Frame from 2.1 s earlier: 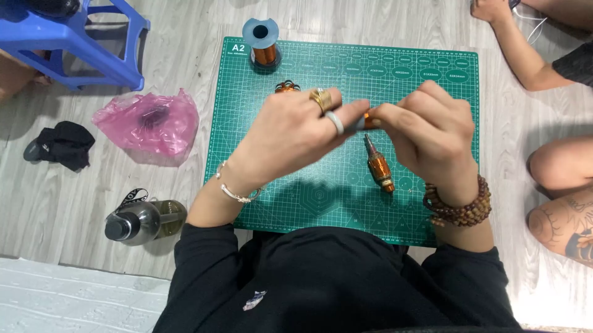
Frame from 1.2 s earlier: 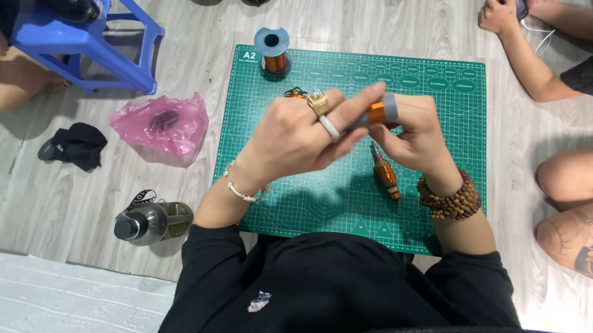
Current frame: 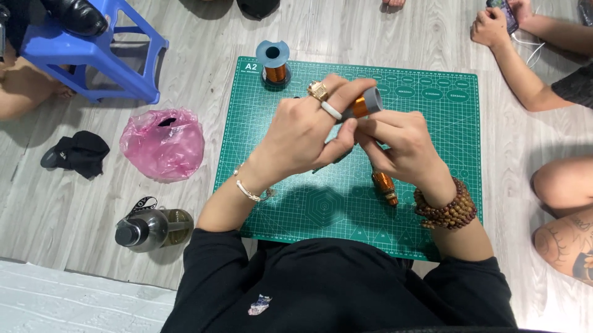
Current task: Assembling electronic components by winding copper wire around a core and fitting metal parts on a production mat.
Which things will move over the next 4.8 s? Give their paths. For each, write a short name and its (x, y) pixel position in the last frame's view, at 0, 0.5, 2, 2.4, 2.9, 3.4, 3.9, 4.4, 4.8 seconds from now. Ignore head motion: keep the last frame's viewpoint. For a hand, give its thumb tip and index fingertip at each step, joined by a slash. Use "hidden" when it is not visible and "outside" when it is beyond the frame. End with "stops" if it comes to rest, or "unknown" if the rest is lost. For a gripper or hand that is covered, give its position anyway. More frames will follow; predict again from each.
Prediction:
gray tube with copper wire coil: (352, 107) (349, 113) (357, 111) (356, 122) (374, 163) (375, 171) (327, 85) (354, 145) (347, 130)
left hand: (351, 118)/(368, 77) (347, 124)/(371, 81) (359, 125)/(366, 88) (356, 126)/(361, 103) (380, 173)/(387, 141) (382, 172)/(380, 157) (340, 95)/(332, 65) (357, 154)/(362, 128) (352, 135)/(358, 113)
right hand: (360, 137)/(360, 136) (367, 135)/(356, 129) (377, 130)/(378, 132) (376, 166)/(370, 161) (415, 88)/(406, 90) (373, 111)/(367, 117) (426, 143)/(418, 143) (377, 145)/(358, 103) (433, 171)/(414, 161)

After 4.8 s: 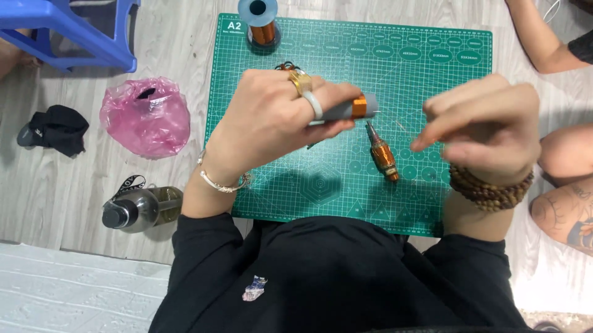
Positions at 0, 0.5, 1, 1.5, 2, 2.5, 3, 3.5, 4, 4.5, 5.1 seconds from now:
gray tube with copper wire coil: (343, 109) (362, 144) (361, 131) (370, 159) (387, 177) (382, 180) (329, 90) (362, 142) (375, 156) (374, 154) (373, 141)
left hand: (350, 115)/(356, 90) (368, 151)/(368, 123) (362, 135)/(370, 109) (377, 166)/(387, 131) (389, 170)/(399, 157) (384, 183)/(381, 170) (350, 102)/(340, 64) (369, 147)/(377, 120) (376, 154)/(381, 139) (377, 150)/(372, 135) (376, 146)/(364, 134)
right hand: (443, 158)/(421, 144) (401, 94)/(397, 93) (477, 171)/(454, 170) (429, 32)/(419, 38) (478, 32)/(477, 57) (394, 49)/(388, 53) (582, 96)/(572, 112) (408, 105)/(382, 68) (394, 131)/(389, 123) (400, 117)/(395, 112) (387, 99)/(383, 96)

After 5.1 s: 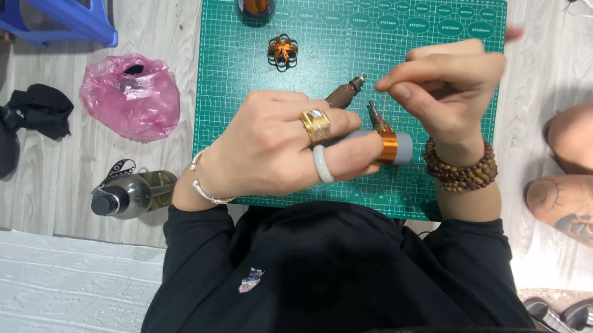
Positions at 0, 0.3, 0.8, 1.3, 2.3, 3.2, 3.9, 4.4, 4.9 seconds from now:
gray tube with copper wire coil: (376, 146) (365, 103) (355, 81) (344, 59) (317, 19) (352, 78) (358, 119) (360, 120) (359, 101)
left hand: (379, 150)/(365, 138) (375, 113)/(369, 85) (364, 101)/(384, 40) (346, 81)/(373, 16) (333, 30)/outside (354, 90)/(361, 54) (356, 132)/(353, 105) (356, 129)/(350, 109) (353, 111)/(369, 82)
right hand: (391, 89)/(387, 84) (367, 72)/(361, 72) (373, 63)/(361, 62) (364, 66)/(356, 63) (358, 79)/(345, 81) (379, 75)/(375, 76) (381, 76)/(367, 83) (373, 76)/(359, 87) (366, 79)/(355, 86)

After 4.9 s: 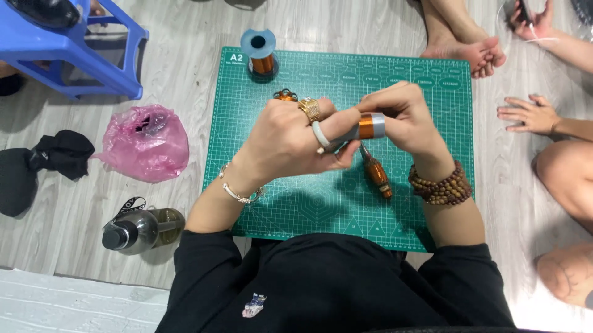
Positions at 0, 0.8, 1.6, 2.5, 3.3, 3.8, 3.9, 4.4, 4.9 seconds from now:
gray tube with copper wire coil: (353, 130) (340, 81) (369, 147) (328, 57) (327, 69) (327, 91) (328, 90) (326, 77) (330, 81)
left hand: (349, 137)/(360, 115) (343, 96)/(344, 66) (368, 154)/(366, 133) (340, 76)/(334, 37) (325, 78)/(337, 42) (326, 104)/(351, 69) (331, 105)/(354, 67) (329, 87)/(347, 44) (330, 93)/(348, 55)
right hand: (358, 116)/(350, 122) (358, 126)/(354, 126) (380, 108)/(378, 110) (354, 114)/(353, 114) (364, 112)/(358, 113) (373, 103)/(369, 104) (371, 104)/(367, 106) (370, 123)/(367, 122) (363, 128)/(362, 124)

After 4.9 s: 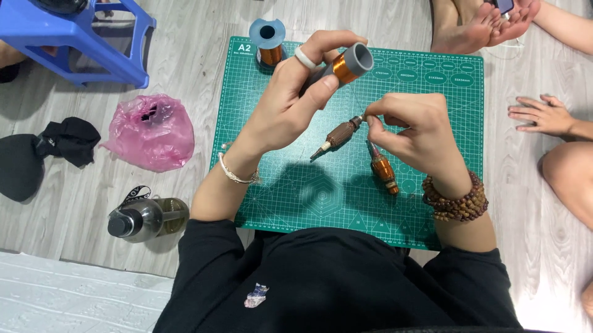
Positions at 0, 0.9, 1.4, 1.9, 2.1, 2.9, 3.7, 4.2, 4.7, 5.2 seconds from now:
gray tube with copper wire coil: (337, 72) (374, 120) (382, 147) (376, 135) (371, 137) (364, 129) (363, 122) (349, 111) (326, 112) (319, 114)
left hand: (337, 85)/(357, 45) (369, 128)/(370, 103) (375, 142)/(372, 138) (375, 138)/(375, 125) (364, 148)/(376, 118) (359, 139)/(389, 100) (365, 131)/(390, 103) (358, 127)/(372, 82) (343, 125)/(336, 90) (339, 124)/(330, 93)
right hand: (369, 123)/(369, 119) (394, 112)/(395, 109) (385, 113)/(383, 116) (378, 109)/(378, 110) (379, 106)/(379, 108) (370, 109)/(372, 106) (356, 103)/(365, 106) (354, 102)/(364, 106) (352, 102)/(358, 110) (352, 99)/(350, 104)

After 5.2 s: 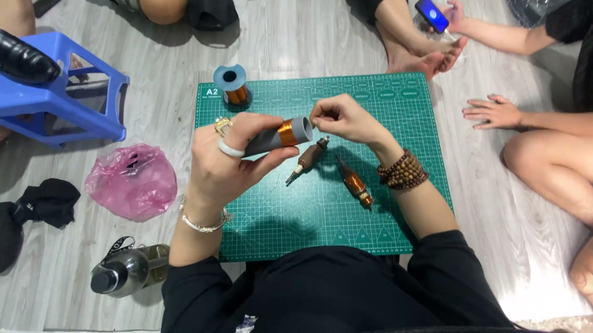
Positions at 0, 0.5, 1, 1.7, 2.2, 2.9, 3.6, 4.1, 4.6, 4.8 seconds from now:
gray tube with copper wire coil: (275, 138) (272, 138) (284, 153) (292, 161) (297, 161) (308, 163) (316, 174) (316, 177) (323, 175) (321, 174)
left hand: (294, 144)/(281, 120) (294, 146)/(275, 122) (302, 161)/(286, 140) (308, 172)/(293, 155) (312, 172)/(297, 153) (317, 172)/(314, 148) (327, 185)/(326, 160) (327, 188)/(323, 168) (331, 186)/(331, 169) (329, 186)/(327, 166)
right hand: (314, 123)/(313, 128) (318, 124)/(317, 127) (321, 118)/(318, 120) (317, 119)/(315, 123) (316, 120)/(315, 123) (331, 140)/(313, 130) (321, 149)/(306, 148) (318, 159)/(317, 158) stops

